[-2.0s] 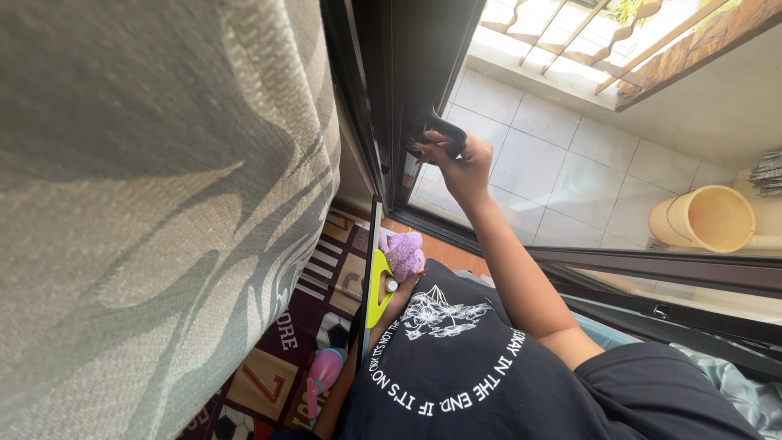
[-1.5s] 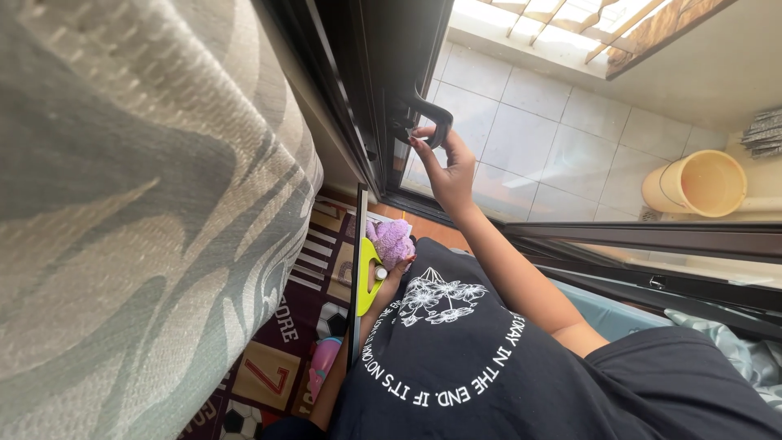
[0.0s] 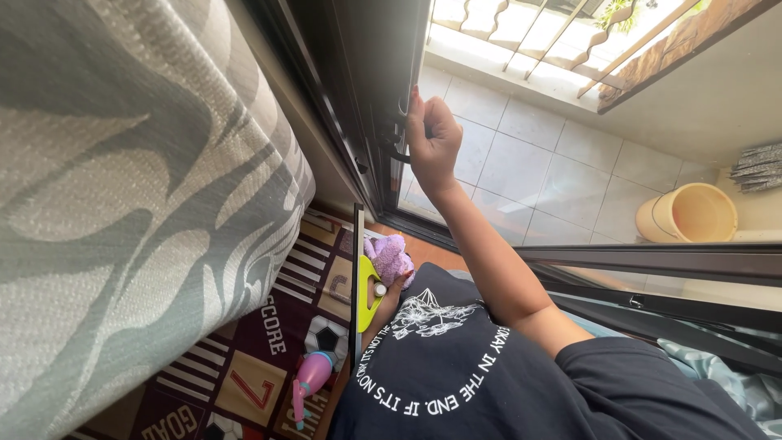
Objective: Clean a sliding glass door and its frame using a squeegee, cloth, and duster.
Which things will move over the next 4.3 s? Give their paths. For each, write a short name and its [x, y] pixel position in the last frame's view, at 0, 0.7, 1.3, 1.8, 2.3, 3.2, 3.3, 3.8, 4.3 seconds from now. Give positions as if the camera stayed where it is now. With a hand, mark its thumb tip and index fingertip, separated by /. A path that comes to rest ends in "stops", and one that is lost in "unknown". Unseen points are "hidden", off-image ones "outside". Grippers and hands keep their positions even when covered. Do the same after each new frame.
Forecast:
lime green spray squeegee: [367, 288] [392, 293] [397, 277] [404, 248] [421, 224] [534, 156] [548, 151] [681, 99] [671, 114]
purple cloth: [389, 257] [421, 264] [432, 255] [442, 234] [460, 219] [574, 153] [590, 149] [714, 105] [689, 143]
dark-framed sliding glass door: [550, 141] [601, 183] [665, 191] [711, 221] [733, 251] [776, 260] [779, 253] [714, 283] [740, 254]
left hand: [407, 264]/[381, 241] [439, 285]/[420, 269] [444, 271]/[422, 248] [453, 252]/[440, 229] [468, 237]/[460, 215] [580, 174]/[571, 153] [595, 170]/[580, 153] [718, 127]/[711, 113] [683, 151]/[682, 146]
right hand: [414, 102]/[416, 132] [497, 135]/[497, 163] [578, 168]/[570, 190] [674, 203]/[648, 224] [715, 233]/[685, 230] [699, 230]/[678, 239] [707, 234]/[687, 230] [676, 280]/[688, 276] [677, 222]/[679, 232]

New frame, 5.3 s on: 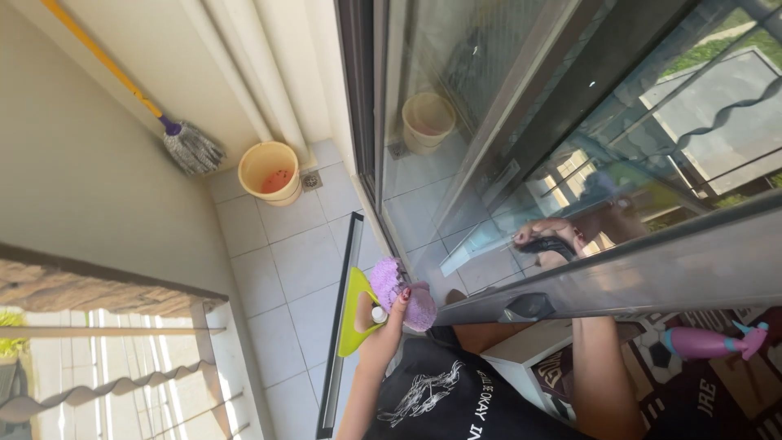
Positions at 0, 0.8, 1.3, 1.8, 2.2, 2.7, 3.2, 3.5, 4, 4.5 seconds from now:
lime green spray squeegee: [356, 313] [332, 251] [308, 254] [320, 285] [305, 305] [318, 312] [352, 301] [381, 311] [398, 331] [402, 330]
purple cloth: [397, 291] [382, 262] [352, 279] [365, 312] [351, 330] [361, 339] [397, 331] [419, 348] [433, 376] [434, 376]
dark-framed sliding glass door: [568, 202] [593, 211] [575, 201] [548, 179] [534, 180] [526, 187] [545, 180] [573, 204] [604, 246] [623, 290]
left hand: [405, 297]/[387, 303] [380, 271]/[362, 267] [350, 284]/[343, 276] [363, 318]/[347, 310] [351, 332]/[338, 326] [364, 344]/[357, 333] [398, 338]/[390, 326] [421, 354]/[405, 340] [435, 380]/[425, 365] [437, 381]/[432, 365]
right hand: [580, 238]/[538, 233] [558, 330]/[566, 324] [503, 314]/[496, 302] [532, 287]/[501, 268] [510, 291]/[550, 319] [521, 289]/[554, 302] [531, 307]/[566, 321] [556, 351]/[599, 372] [601, 429]/outside outside

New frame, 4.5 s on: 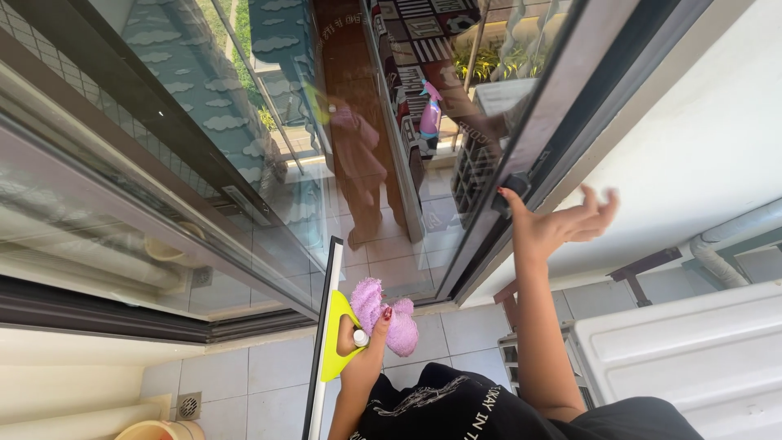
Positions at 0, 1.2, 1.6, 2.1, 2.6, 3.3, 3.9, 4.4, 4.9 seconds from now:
lime green spray squeegee: [338, 335] [406, 274] [391, 258] [423, 285] [384, 283] [338, 288] [362, 272] [375, 268] [382, 268]
purple cloth: [384, 317] [456, 273] [547, 278] [486, 343] [418, 379] [384, 375] [399, 370] [413, 363] [419, 360]
left hand: [387, 315]/[376, 316] [447, 281]/[453, 256] [427, 287]/[444, 213] [453, 333]/[496, 278] [385, 313]/[397, 302] [351, 325]/[346, 313] [361, 310]/[376, 288] [379, 314]/[382, 292] [396, 320]/[394, 297]
right hand: [504, 192]/[589, 186] [447, 306]/[458, 266] [576, 273]/[559, 264] [477, 385]/[486, 318] [417, 401]/[421, 377] [368, 402]/[372, 372] [388, 396]/[393, 373] [397, 389]/[402, 363] [404, 386]/[410, 358]

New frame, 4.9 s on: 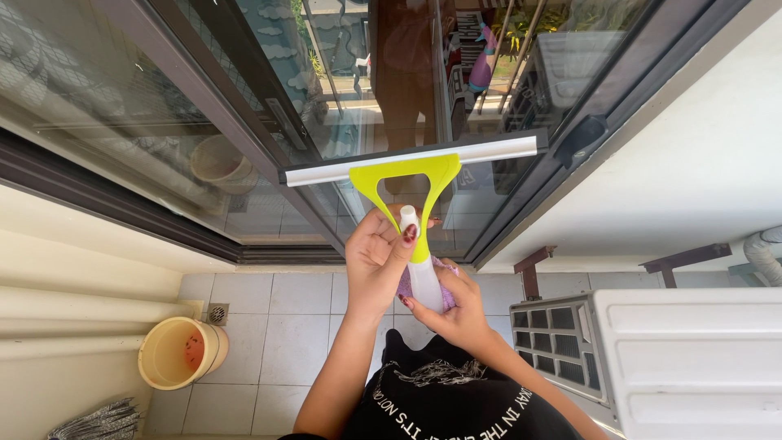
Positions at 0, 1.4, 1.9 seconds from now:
lime green spray squeegee: [406, 187] [433, 154] outside
purple cloth: [428, 284] [459, 272] [466, 211]
left hand: [411, 232]/[413, 212] [463, 222]/[418, 174] [468, 95]/[432, 31]
right hand: [409, 303]/[419, 280] [424, 279]/[444, 258] [431, 250]/[464, 193]

